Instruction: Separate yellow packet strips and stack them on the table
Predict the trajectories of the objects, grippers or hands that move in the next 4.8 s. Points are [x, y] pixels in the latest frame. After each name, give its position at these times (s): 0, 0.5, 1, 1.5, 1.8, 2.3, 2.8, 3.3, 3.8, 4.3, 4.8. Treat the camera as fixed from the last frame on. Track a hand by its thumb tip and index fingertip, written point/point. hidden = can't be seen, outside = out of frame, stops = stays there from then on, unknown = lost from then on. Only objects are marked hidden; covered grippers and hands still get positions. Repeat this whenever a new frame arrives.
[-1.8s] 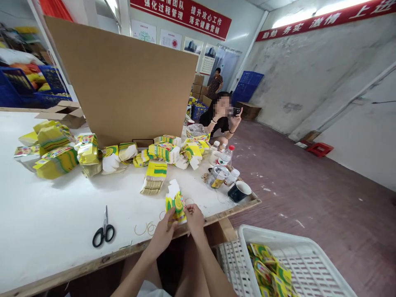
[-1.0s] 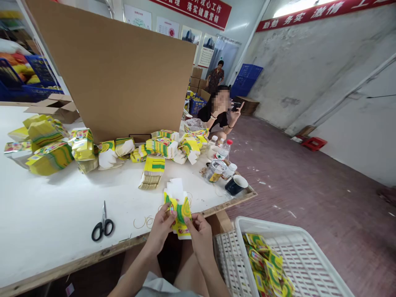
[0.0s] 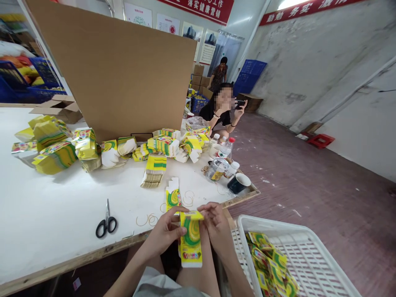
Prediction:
yellow carton: [173, 196] [173, 196] [173, 196] [174, 197] [175, 198] [178, 216] [183, 218] [188, 239] [184, 228] [184, 230] [191, 234]
left hand: [188, 229]/[188, 209] [189, 228]/[190, 207] [193, 227]/[193, 208] [179, 220]/[179, 208] [176, 215]/[175, 205] [176, 213]/[182, 206] [180, 213]/[172, 198] [185, 231]/[180, 204] [184, 223]/[186, 205] [185, 222]/[185, 204] [190, 224]/[191, 210]
right hand: [202, 211]/[201, 209] [189, 221]/[189, 209] [201, 214]/[198, 211] [185, 205]/[186, 204] [183, 196]/[184, 199] [183, 211]/[181, 211] [187, 214]/[189, 208] [194, 214]/[194, 214] [189, 215]/[190, 204] [188, 216]/[189, 207] [192, 213]/[191, 212]

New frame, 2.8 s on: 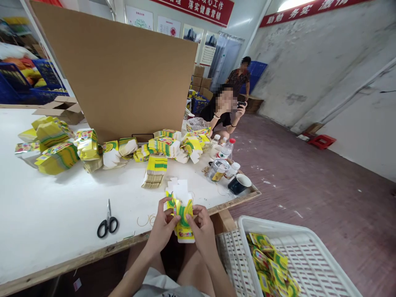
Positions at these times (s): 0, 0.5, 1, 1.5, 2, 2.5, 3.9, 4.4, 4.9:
yellow carton: [184, 219] [189, 239] [185, 229] [185, 230] [192, 234] hidden hidden hidden hidden
yellow carton: hidden [173, 196] [173, 196] [173, 196] [173, 196] [174, 198] [177, 216] [183, 218] [185, 237]
left hand: [181, 214]/[173, 199] [186, 231]/[181, 204] [185, 223]/[187, 206] [186, 222]/[186, 205] [191, 224]/[192, 210] [178, 217]/[181, 206] [174, 208]/[180, 204] [179, 214]/[173, 196] [185, 230]/[183, 204]
right hand: [188, 214]/[190, 209] [195, 214]/[195, 215] [190, 215]/[191, 205] [189, 217]/[190, 208] [193, 213]/[192, 212] [225, 209]/[224, 207] [183, 212]/[182, 209] [188, 213]/[193, 198] [192, 211]/[192, 216]

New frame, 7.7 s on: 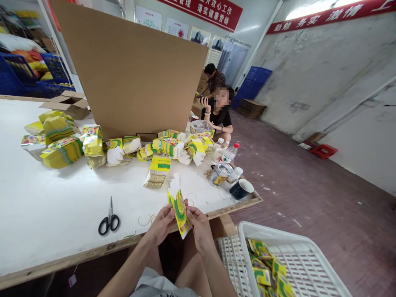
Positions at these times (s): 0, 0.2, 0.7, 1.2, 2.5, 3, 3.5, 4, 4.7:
yellow carton: [181, 213] [179, 214] [180, 211] [188, 235] hidden hidden hidden hidden hidden
yellow carton: hidden hidden hidden [175, 197] [175, 197] [175, 200] [176, 202] [176, 212] [180, 228]
left hand: [176, 209]/[183, 203] [174, 208]/[182, 204] [178, 210]/[168, 195] [185, 226]/[181, 200] [179, 216]/[184, 208] [175, 221]/[181, 213] [168, 206]/[168, 199] [172, 205]/[179, 203] [178, 220]/[177, 206]
right hand: [186, 209]/[183, 208] [185, 210]/[182, 210] [184, 215]/[187, 213] [193, 210]/[193, 213] [241, 215]/[243, 211] [179, 200]/[181, 198] [184, 198]/[184, 199] [183, 208]/[180, 210] [188, 212]/[186, 206]

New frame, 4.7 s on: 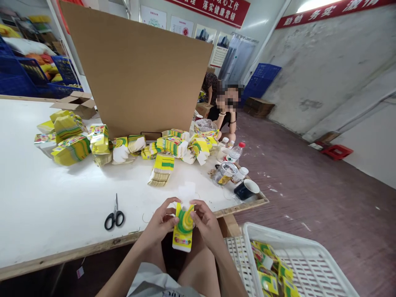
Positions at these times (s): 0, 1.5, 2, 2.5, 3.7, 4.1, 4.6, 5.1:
yellow carton: [184, 225] [199, 241] hidden hidden hidden hidden hidden hidden
bundle of flat yellow cartons: [161, 171] [161, 171] [161, 171] [161, 171] [157, 172] [172, 176] [160, 196] [161, 202]
left hand: [182, 218]/[181, 204] [199, 228]/[202, 216] [161, 219]/[168, 203] [203, 189]/[200, 173] [164, 174]/[159, 162] [165, 188]/[166, 177] [152, 204]/[155, 193] [157, 193]/[155, 188]
right hand: [191, 211]/[189, 205] [202, 218]/[200, 218] [256, 233]/[256, 230] [247, 228]/[246, 225] [216, 222]/[214, 219] [207, 219]/[204, 216] [176, 186]/[173, 183] unknown

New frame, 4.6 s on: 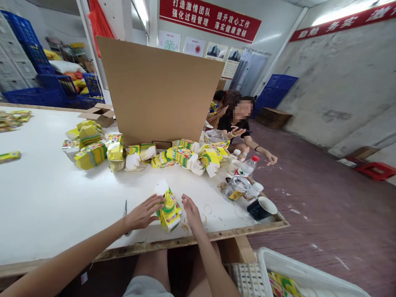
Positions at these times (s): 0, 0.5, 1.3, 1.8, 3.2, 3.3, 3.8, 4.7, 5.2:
black-handled scissors: [126, 221] [126, 221] [126, 221] [126, 219] [161, 240] [162, 237] [166, 225] [169, 218] [134, 218]
left hand: [159, 215]/[162, 204] [164, 204]/[163, 198] [145, 215]/[142, 208] [135, 215]/[132, 215] [165, 204]/[166, 208] [165, 205]/[166, 208] [170, 200]/[171, 195] [157, 190]/[157, 188] [142, 218]/[143, 218]

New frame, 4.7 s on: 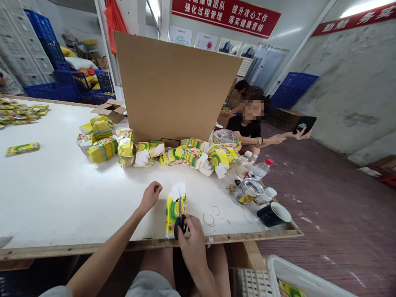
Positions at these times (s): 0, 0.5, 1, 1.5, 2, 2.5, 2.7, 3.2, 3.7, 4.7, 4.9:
black-handled scissors: [180, 218] [144, 214] [134, 221] [141, 219] stops
yellow carton: hidden hidden hidden hidden hidden [180, 212] [181, 213] [190, 209] [186, 228] stops
left hand: [166, 188]/[166, 186] [152, 215]/[152, 215] [155, 215]/[159, 204] [177, 239]/[181, 211] [176, 239]/[181, 211] [182, 245]/[190, 228] [185, 245]/[192, 231] [183, 238]/[190, 227] [179, 220]/[186, 215] [186, 223]/[186, 214] [185, 227]/[183, 212]
right hand: [179, 225]/[178, 227] [166, 236]/[163, 230] [184, 223]/[181, 226] [200, 261]/[196, 266] [193, 223]/[193, 227] [194, 220]/[192, 226] [190, 224]/[191, 226] [194, 220]/[194, 222] [193, 229]/[191, 230] [193, 231]/[192, 237] [196, 232]/[196, 230]

